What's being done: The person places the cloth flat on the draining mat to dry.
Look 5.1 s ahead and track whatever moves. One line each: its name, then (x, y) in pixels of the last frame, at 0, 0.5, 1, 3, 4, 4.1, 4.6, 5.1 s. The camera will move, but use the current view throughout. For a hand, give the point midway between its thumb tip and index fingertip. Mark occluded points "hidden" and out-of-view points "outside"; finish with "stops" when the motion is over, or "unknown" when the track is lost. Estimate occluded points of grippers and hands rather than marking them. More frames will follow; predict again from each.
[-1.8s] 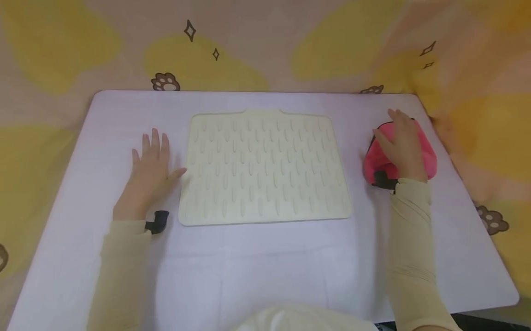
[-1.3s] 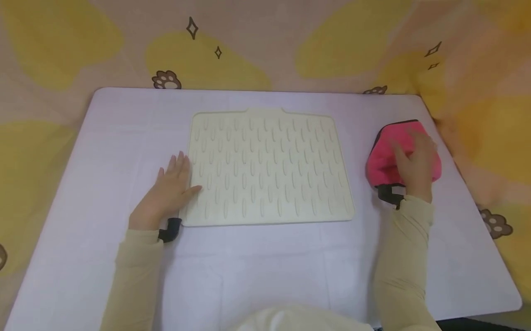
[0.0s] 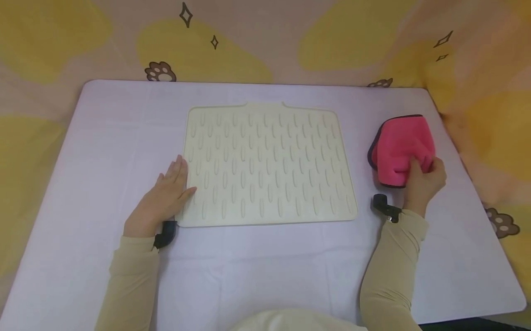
pink cloth with dark trim: (402, 151) (399, 148) (391, 148) (331, 147) (300, 144) (291, 142) (273, 135) (266, 159)
right hand: (417, 159) (419, 146) (413, 138) (346, 134) (313, 127) (308, 124) (293, 111) (277, 156)

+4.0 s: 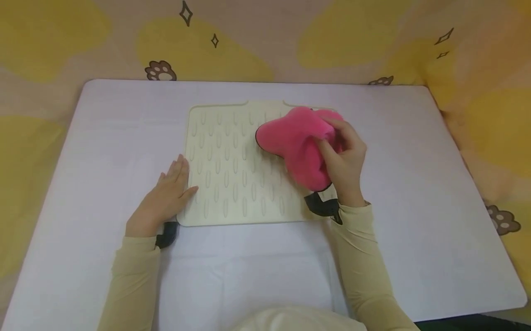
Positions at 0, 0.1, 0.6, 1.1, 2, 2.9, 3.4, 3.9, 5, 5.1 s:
pink cloth with dark trim: (303, 143) (294, 141) (276, 134) (267, 158) (270, 159) (270, 159) (271, 159) (270, 159) (263, 157) (264, 158)
right hand: (315, 126) (310, 123) (295, 110) (279, 155) (276, 165) (294, 141) (309, 149) (302, 150) (307, 144) (309, 143)

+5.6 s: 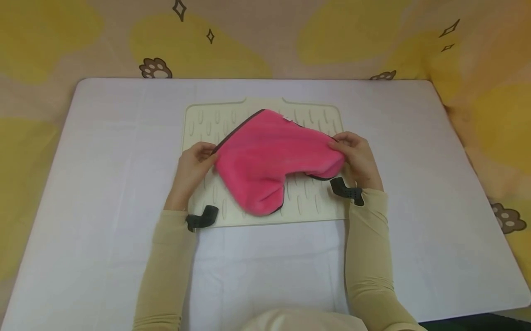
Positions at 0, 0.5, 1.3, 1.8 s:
left hand: (213, 151) (200, 147) (212, 175) (221, 163)
right hand: (326, 141) (323, 158) (325, 142) (321, 137)

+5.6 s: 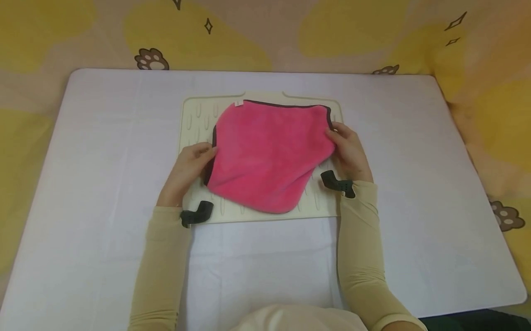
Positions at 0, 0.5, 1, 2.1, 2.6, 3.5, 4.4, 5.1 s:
left hand: (213, 153) (206, 138) (219, 144) (202, 121) (205, 145) (202, 173) (203, 186) (202, 184)
right hand: (320, 127) (317, 119) (314, 122) (327, 123) (324, 136) (321, 158) (327, 178) (328, 182)

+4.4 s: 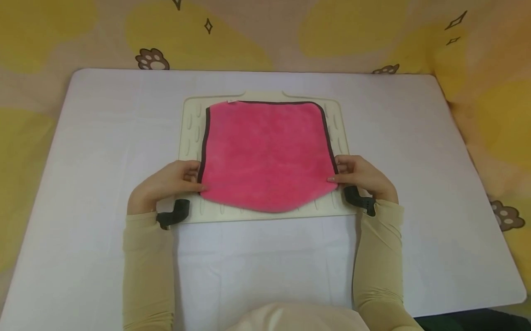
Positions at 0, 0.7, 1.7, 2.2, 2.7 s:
left hand: (202, 185) (201, 183) (202, 138) (206, 110) (201, 120)
right hand: (326, 177) (327, 181) (323, 136) (319, 120) (318, 123)

